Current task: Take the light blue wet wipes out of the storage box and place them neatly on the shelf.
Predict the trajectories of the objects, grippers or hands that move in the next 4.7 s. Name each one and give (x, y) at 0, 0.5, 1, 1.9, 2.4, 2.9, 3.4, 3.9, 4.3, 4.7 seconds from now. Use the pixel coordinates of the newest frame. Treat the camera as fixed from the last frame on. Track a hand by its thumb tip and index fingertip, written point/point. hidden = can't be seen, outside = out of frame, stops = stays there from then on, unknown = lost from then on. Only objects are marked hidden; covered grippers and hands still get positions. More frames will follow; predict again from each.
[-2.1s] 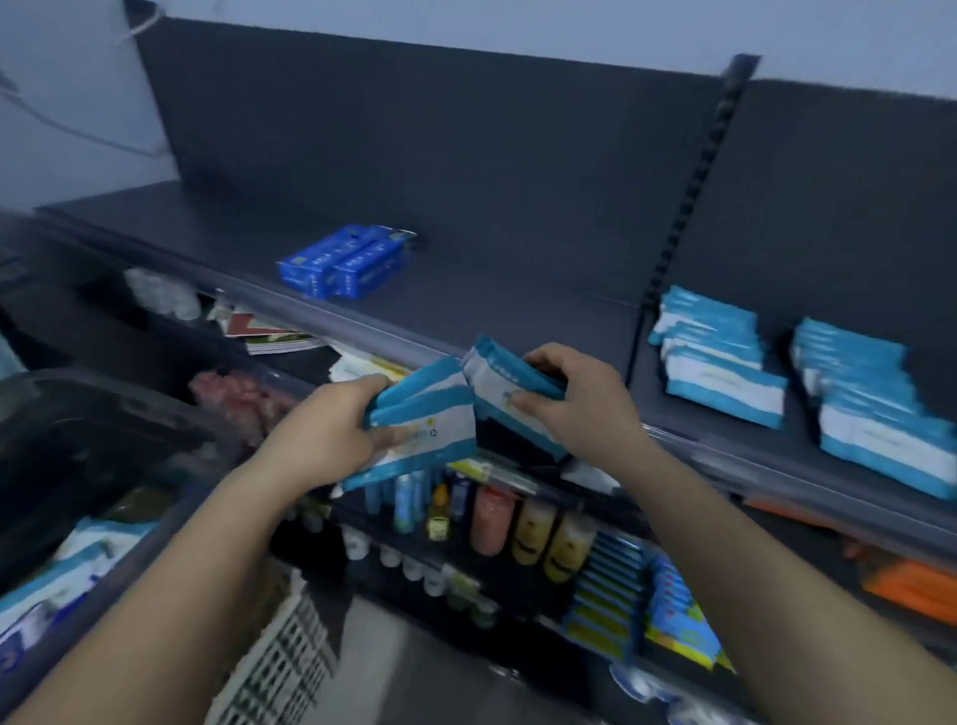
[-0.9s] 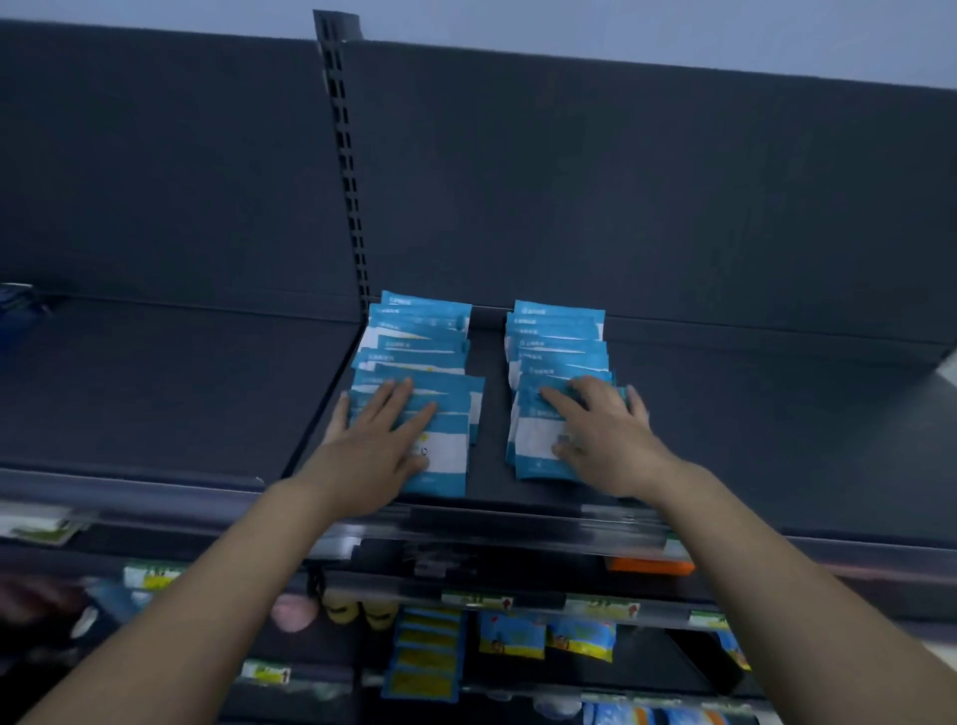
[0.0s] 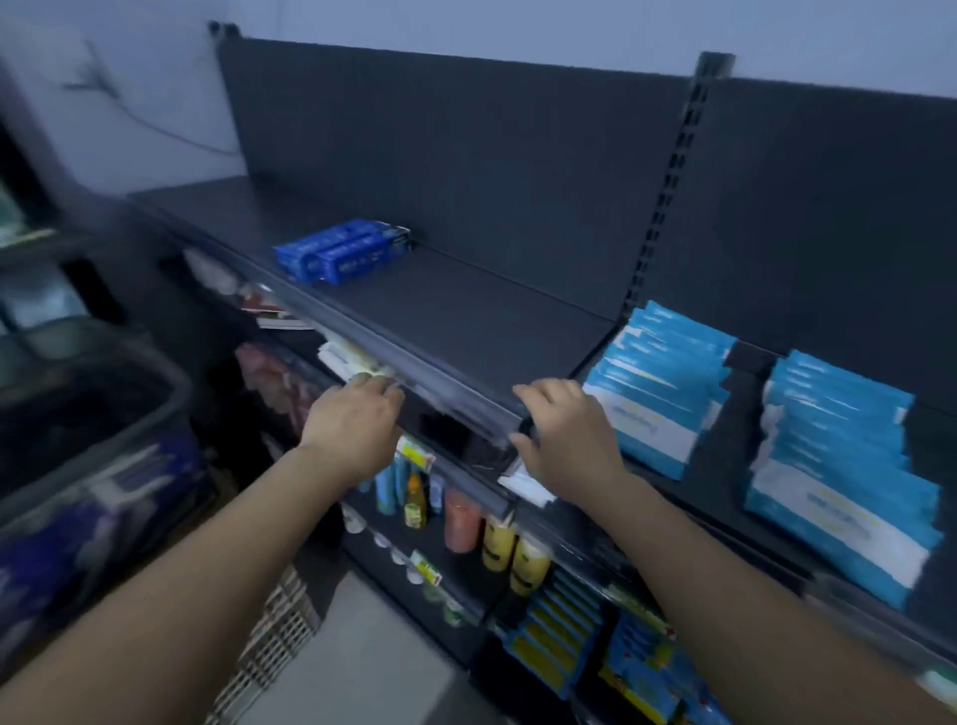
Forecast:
light blue wet wipes pack: hidden hidden outside (29, 517) outside outside (117, 376) (425, 405) (602, 416) (633, 441)
light blue wet wipes pack: hidden hidden (32, 442) (100, 468) (55, 462) (6, 401) (161, 340) (517, 406) (757, 475) (813, 505)
left hand: (398, 421)/(397, 394) (3, 444)/(28, 428) outside (63, 490)/(75, 467) outside outside (64, 362)/(50, 349) (388, 378)/(384, 368) (567, 376)/(574, 371) (622, 402)/(618, 383)
right hand: (517, 449)/(521, 404) (166, 425)/(173, 395) (46, 444)/(55, 431) (112, 471)/(119, 458) (54, 459)/(60, 454) (18, 399)/(33, 398) (186, 337)/(185, 333) (532, 390)/(537, 384) (770, 464)/(779, 433) (792, 506)/(821, 454)

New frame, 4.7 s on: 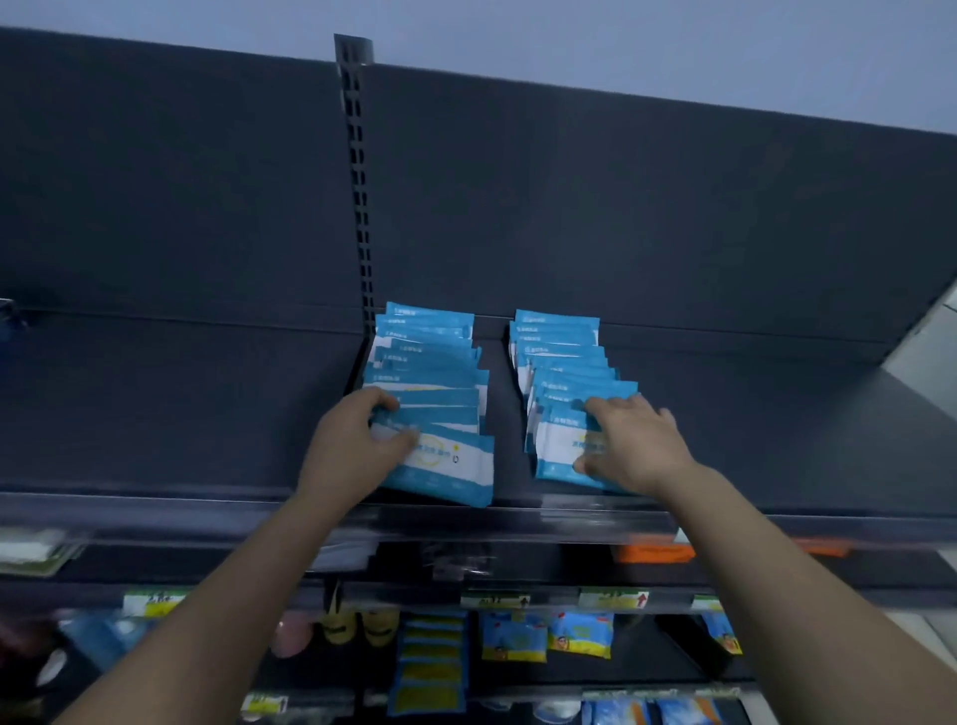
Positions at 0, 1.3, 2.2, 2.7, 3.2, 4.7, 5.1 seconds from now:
light blue wet wipes pack: (437, 460) (426, 460) (413, 460) (413, 460) (413, 460) (410, 450) (401, 449)
left hand: (411, 429)/(399, 411) (427, 421)/(404, 340) (381, 286)/(395, 324) (383, 289)/(413, 320) (406, 336)/(402, 314) (378, 451)/(387, 351) (398, 358)/(362, 336)
right hand: (576, 455)/(578, 400) (427, 368)/(453, 358) (459, 306)/(463, 325) (450, 279)/(450, 319) (456, 316)/(462, 329) (421, 466)/(438, 358) (417, 382)/(458, 348)

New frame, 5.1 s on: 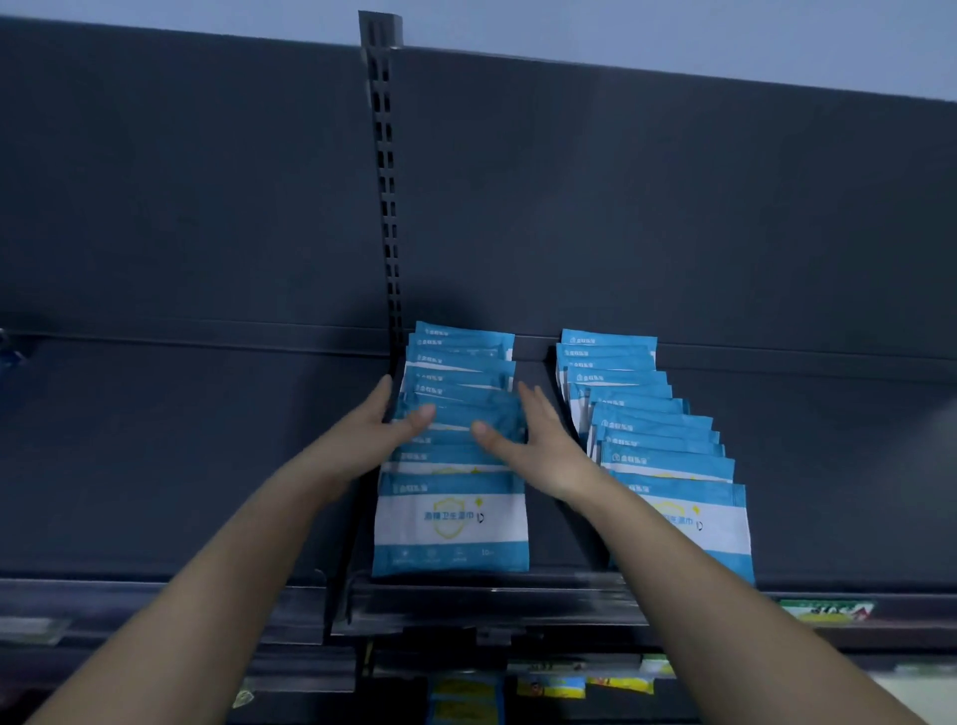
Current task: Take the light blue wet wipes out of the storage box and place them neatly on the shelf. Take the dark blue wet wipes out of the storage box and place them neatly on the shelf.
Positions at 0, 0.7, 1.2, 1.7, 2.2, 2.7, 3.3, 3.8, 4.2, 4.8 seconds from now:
light blue wet wipes pack: (689, 525) (689, 525) (689, 525) (689, 525) (689, 525) (689, 525) (712, 530) (770, 555) (770, 555) hidden
left hand: (440, 407)/(393, 369) (425, 358)/(419, 347) (463, 338)/(454, 311) (586, 366)/(556, 349) (610, 360)/(607, 352) (627, 371)/(618, 373) (656, 517)/(640, 416) (631, 495)/(585, 411) (376, 670)/(360, 619) unknown
right hand: (463, 436)/(504, 383) (451, 383)/(479, 370) (500, 346)/(530, 325) (659, 370)/(657, 362) (646, 379)/(641, 351) (672, 361)/(662, 360) (689, 543)/(665, 414) (680, 474)/(675, 410) (537, 550)/(511, 488) outside

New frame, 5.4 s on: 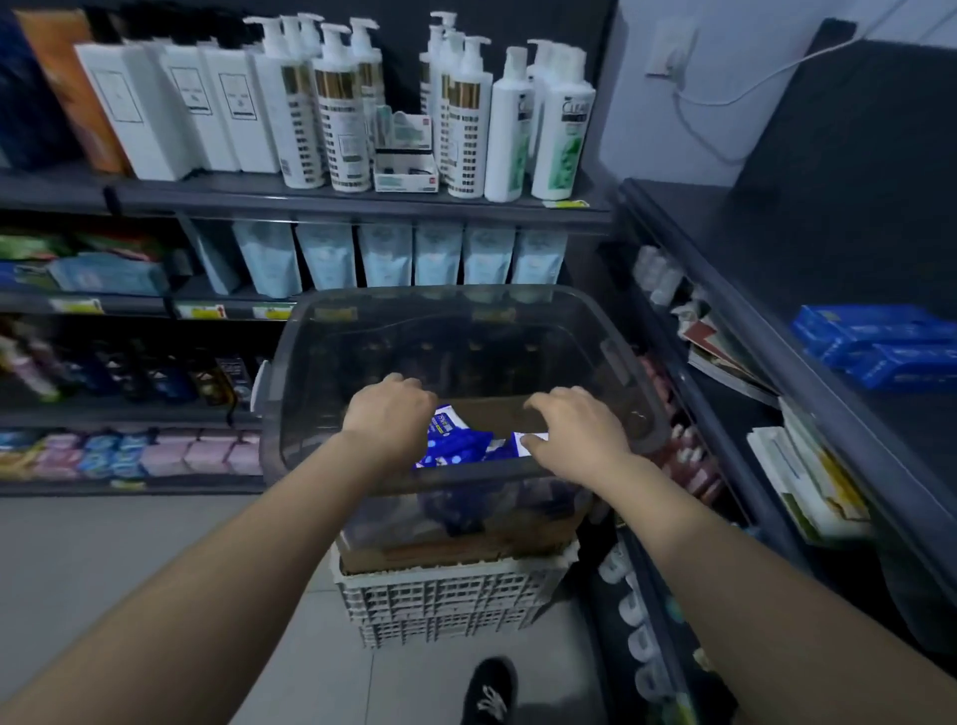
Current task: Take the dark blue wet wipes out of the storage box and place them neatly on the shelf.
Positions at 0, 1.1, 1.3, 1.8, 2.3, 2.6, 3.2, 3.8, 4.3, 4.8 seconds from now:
dark blue alcohol wipes packs: hidden (385, 368) (385, 368) (385, 368) (385, 368) (386, 389) (418, 372) (515, 319) (756, 465) hidden
dark blue alcohol wipes packs: hidden (514, 393) (494, 393) (466, 397) (470, 404) (470, 403) (485, 379) (586, 309) (954, 523) hidden
left hand: (419, 419)/(425, 408) (448, 439)/(421, 413) (447, 431)/(435, 423) (400, 427)/(405, 424) (362, 495)/(363, 474) (374, 434)/(388, 425) (395, 423)/(388, 410) (517, 339)/(503, 348) (743, 456)/(710, 445) outside
right hand: (520, 433)/(525, 399) (507, 408)/(522, 397) (488, 402)/(499, 399) (458, 401)/(461, 384) (460, 407)/(462, 404) (459, 406)/(461, 401) (474, 385)/(486, 376) (589, 331)/(606, 324) (928, 526)/outside unknown

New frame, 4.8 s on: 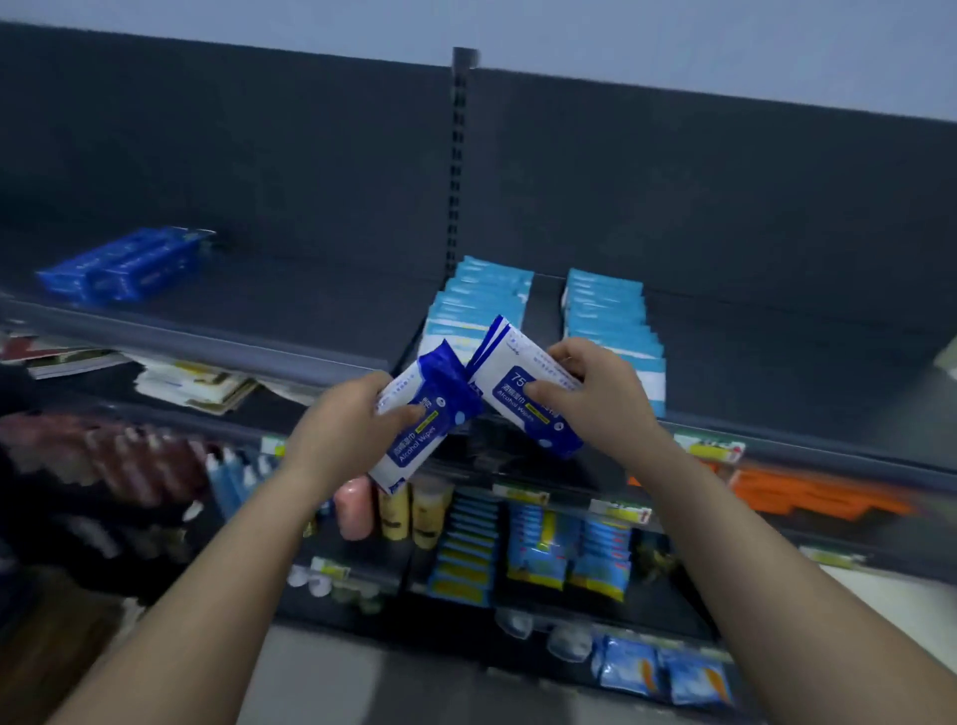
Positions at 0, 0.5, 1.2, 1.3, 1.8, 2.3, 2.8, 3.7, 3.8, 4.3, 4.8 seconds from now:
dark blue alcohol wipes packs: (422, 416) (686, 339) (766, 317) (773, 313) (769, 300) (771, 296) (763, 300) (810, 312) (810, 312) hidden hidden
dark blue alcohol wipes packs: (526, 386) (788, 354) (857, 330) (850, 337) (783, 337) (762, 330) (756, 333) (810, 346) (810, 346) hidden hidden
left hand: (420, 404)/(400, 411) (675, 333)/(648, 335) (748, 328)/(740, 319) (749, 327)/(743, 317) (741, 300)/(732, 306) (728, 349)/(706, 292) (733, 353)/(707, 300) (584, 404)/(568, 384) (545, 439)/(527, 417) outside outside
right hand: (525, 383)/(542, 370) (774, 353)/(787, 345) (837, 341)/(840, 328) (828, 349)/(823, 336) (748, 342)/(737, 316) (760, 357)/(772, 307) (749, 351)/(768, 309) (663, 384)/(642, 349) (626, 407)/(603, 369) (307, 605)/(263, 558) outside

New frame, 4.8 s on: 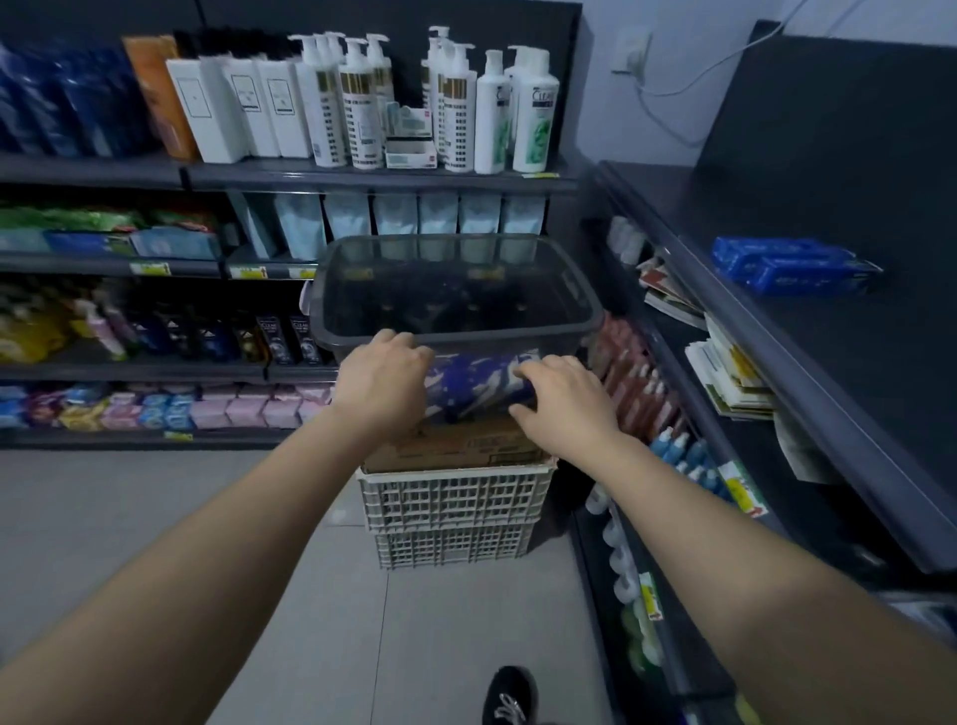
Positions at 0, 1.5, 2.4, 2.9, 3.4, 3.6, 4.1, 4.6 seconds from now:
dark blue alcohol wipes packs: hidden (443, 389) (440, 315) (467, 316) (492, 323) (489, 311) (512, 254) (606, 266)
dark blue alcohol wipes packs: hidden (393, 390) (395, 373) (415, 354) (436, 351) (441, 323) (467, 263) (532, 253)
left hand: (416, 375)/(422, 361) (395, 396)/(389, 393) (430, 330)/(421, 338) (416, 362)/(416, 362) (430, 368)/(437, 359) (435, 342)/(435, 331) (470, 283)/(460, 282) (541, 259)/(531, 267)
right hand: (510, 400)/(515, 364) (441, 382)/(444, 381) (443, 308)/(455, 307) (473, 311)/(477, 309) (496, 317)/(501, 315) (494, 307)/(497, 305) (517, 250)/(524, 251) (610, 261)/(625, 262)

